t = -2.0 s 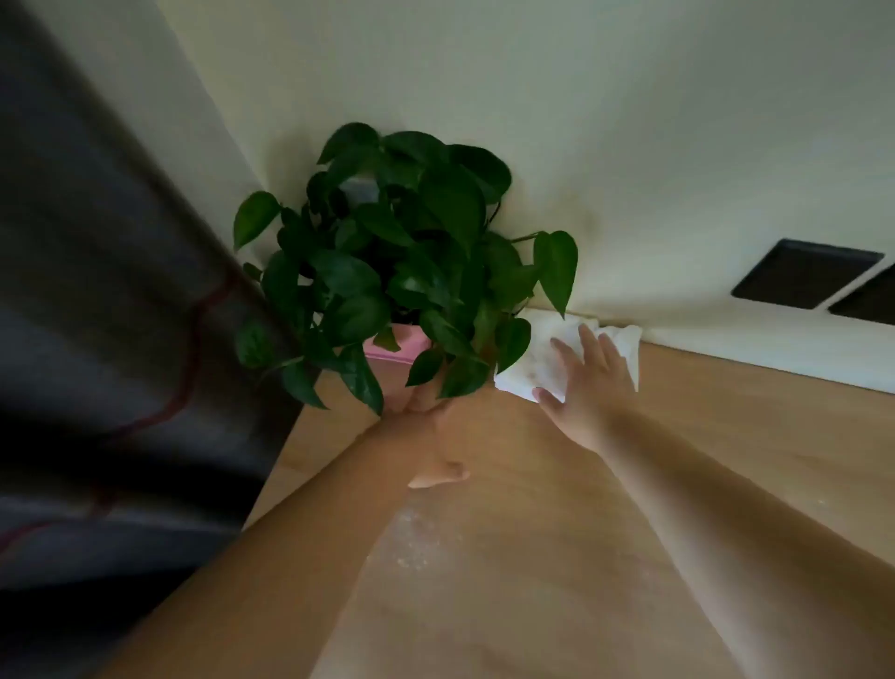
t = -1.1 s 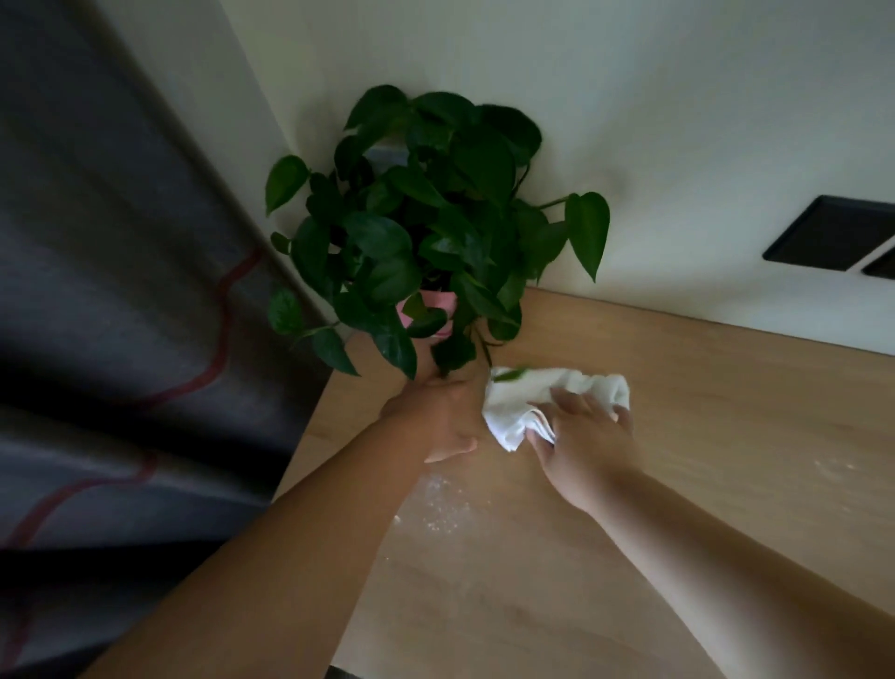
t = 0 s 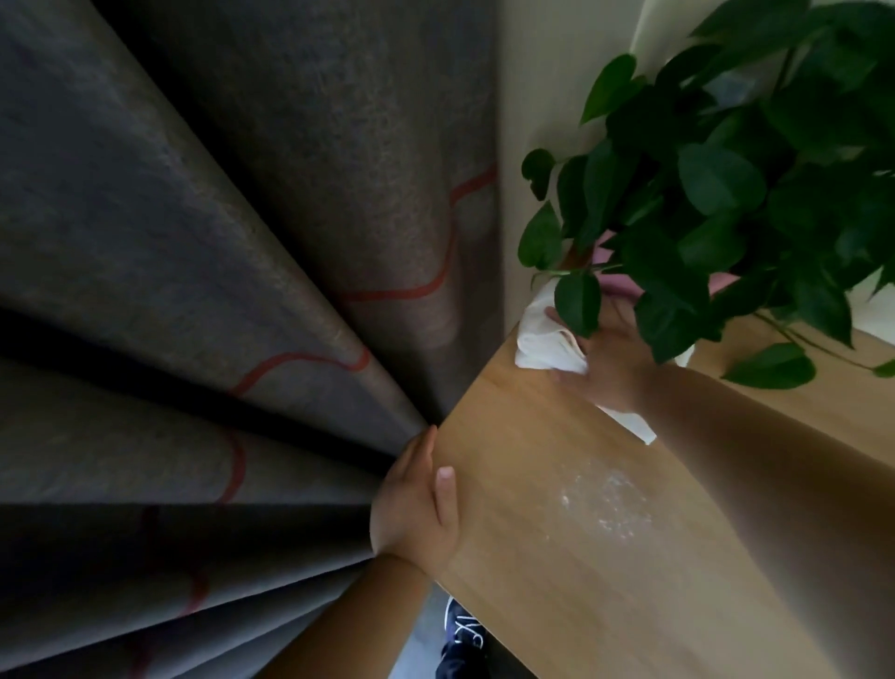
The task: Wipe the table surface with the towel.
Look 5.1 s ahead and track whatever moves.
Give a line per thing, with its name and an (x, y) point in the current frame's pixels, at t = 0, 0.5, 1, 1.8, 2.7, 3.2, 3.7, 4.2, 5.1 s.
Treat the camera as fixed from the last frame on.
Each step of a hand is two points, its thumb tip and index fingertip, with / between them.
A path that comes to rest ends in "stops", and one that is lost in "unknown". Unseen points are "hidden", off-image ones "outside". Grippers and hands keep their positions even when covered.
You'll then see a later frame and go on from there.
white towel: (573, 353) (552, 369) (530, 416) (536, 506) (567, 640) (737, 451) (724, 605) outside outside
left hand: (442, 462)/(432, 433) (430, 464)/(426, 432) (394, 487)/(398, 448) (408, 500)/(414, 458) (420, 521)/(437, 478) (575, 566)/(575, 511) (602, 587)/(589, 521) (680, 653)/(682, 589) (712, 666)/(693, 587)
right hand: (548, 362)/(570, 293) (530, 377)/(525, 331) (531, 408)/(535, 413) (504, 528)/(492, 482) (563, 644)/(532, 641) (728, 453)/(741, 434) (718, 644)/(662, 577) outside outside

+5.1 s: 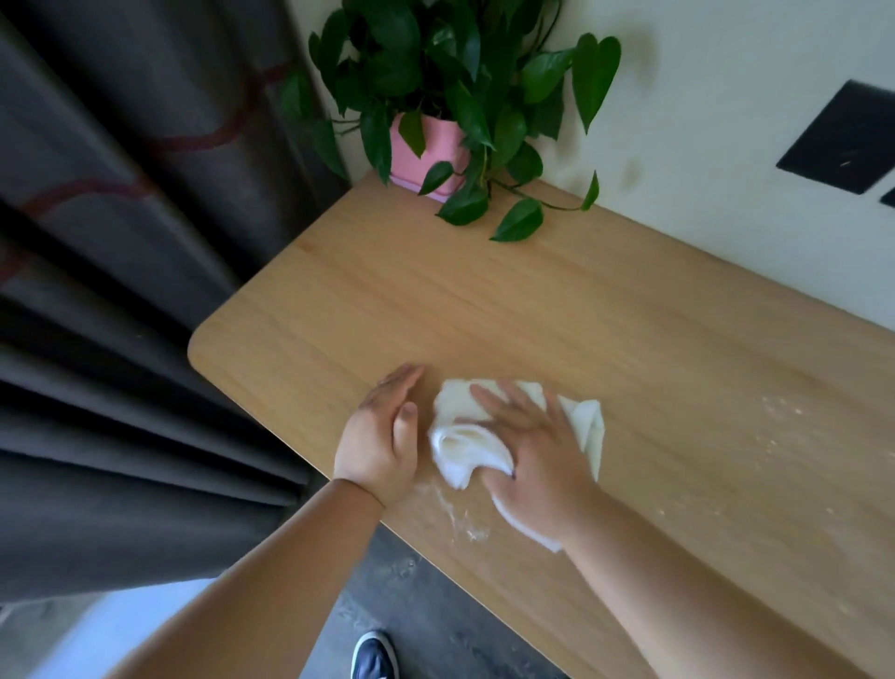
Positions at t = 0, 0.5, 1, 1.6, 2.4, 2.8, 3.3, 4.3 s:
white towel: (501, 434) (432, 382) (499, 546) (508, 533) (687, 340) (607, 468) outside (868, 342)
left hand: (407, 404)/(422, 371) (315, 457)/(330, 414) (377, 576)/(402, 546) (476, 584)/(516, 615) (510, 599)/(553, 636) (508, 603)/(559, 645) (513, 635)/(530, 662) (630, 519)/(612, 557)
right hand: (484, 463)/(455, 426) (407, 393)/(402, 351) (499, 538)/(494, 567) (514, 537)/(464, 514) (656, 362)/(658, 320) (586, 504)/(559, 458) (516, 673)/outside (880, 343)/(870, 352)

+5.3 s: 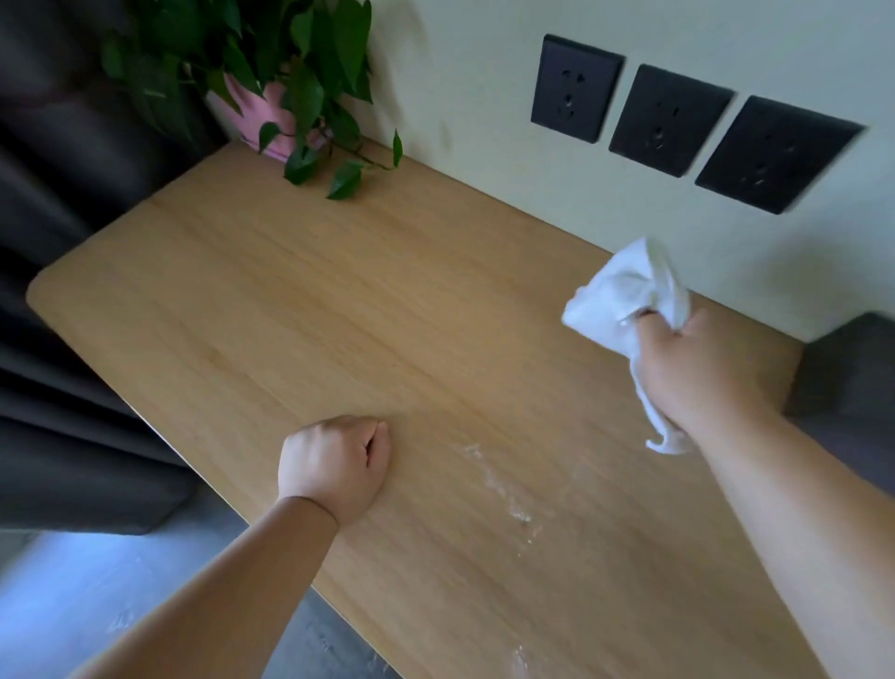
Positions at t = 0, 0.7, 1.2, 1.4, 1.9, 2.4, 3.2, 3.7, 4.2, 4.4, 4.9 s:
white towel: (632, 305) (522, 463) (491, 405) (442, 433) outside (836, 566) outside (368, 544) outside outside outside
left hand: (376, 431)/(350, 461) (372, 430)/(351, 465) (341, 490)/(315, 531) (335, 490)/(309, 525) (385, 559)/(356, 601) (442, 564)/(414, 602) (328, 651)/outside outside outside outside outside
right hand: (646, 309)/(658, 345) (488, 492)/(503, 434) (477, 419)/(483, 397) (421, 461)/(411, 416) outside (793, 575)/(807, 537) outside/(588, 615) (364, 563)/(337, 543) outside outside outside

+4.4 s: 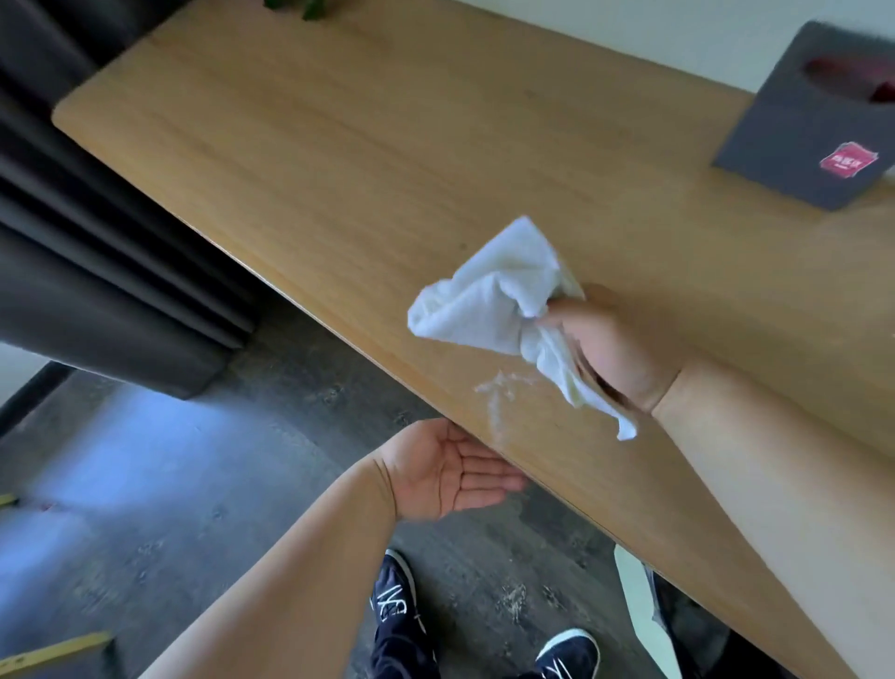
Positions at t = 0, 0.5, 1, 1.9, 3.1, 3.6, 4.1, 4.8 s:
white towel: (506, 301) (488, 355) (543, 509) (775, 550) outside (851, 263) (735, 264) (591, 187)
left hand: (480, 437)/(517, 465) (469, 451)/(510, 458) (493, 470)/(509, 463) (599, 586)/(639, 593) (638, 460)/(693, 449) (569, 407)/(604, 425) (548, 397)/(560, 407) (484, 277)/(502, 278)
right hand: (534, 308)/(539, 338) (495, 372)/(484, 389) (577, 511)/(604, 564) (817, 558)/(870, 620) outside (828, 292)/(832, 238) (746, 297)/(736, 334) (583, 209)/(551, 178)

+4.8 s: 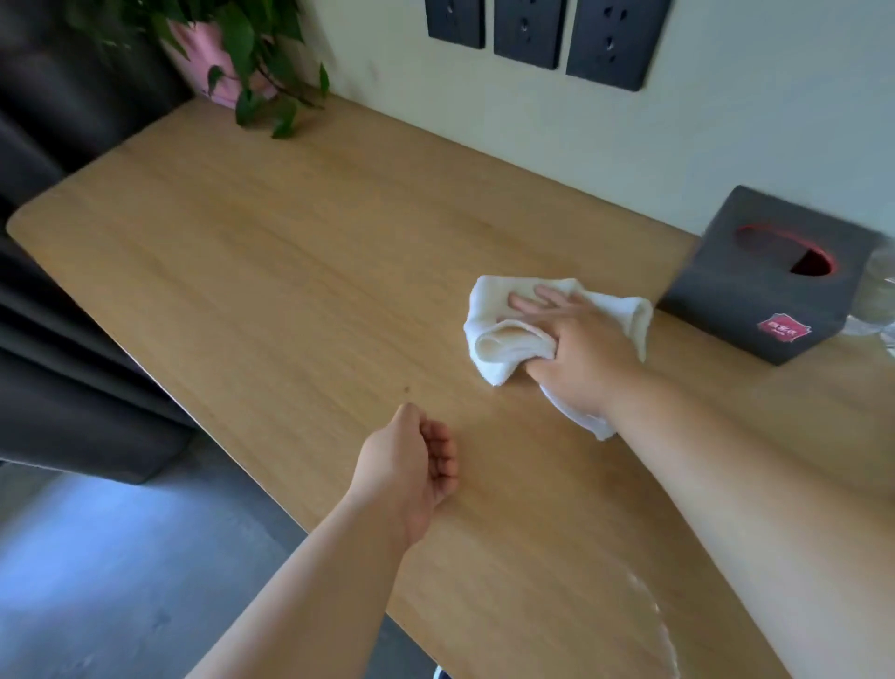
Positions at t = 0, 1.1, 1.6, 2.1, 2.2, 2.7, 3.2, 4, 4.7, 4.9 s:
white towel: (538, 329) outside outside outside outside outside outside outside outside outside
left hand: (426, 426)/(442, 434) outside outside outside outside outside outside outside unknown
right hand: (531, 352)/(500, 316) outside outside outside outside outside outside outside outside unknown

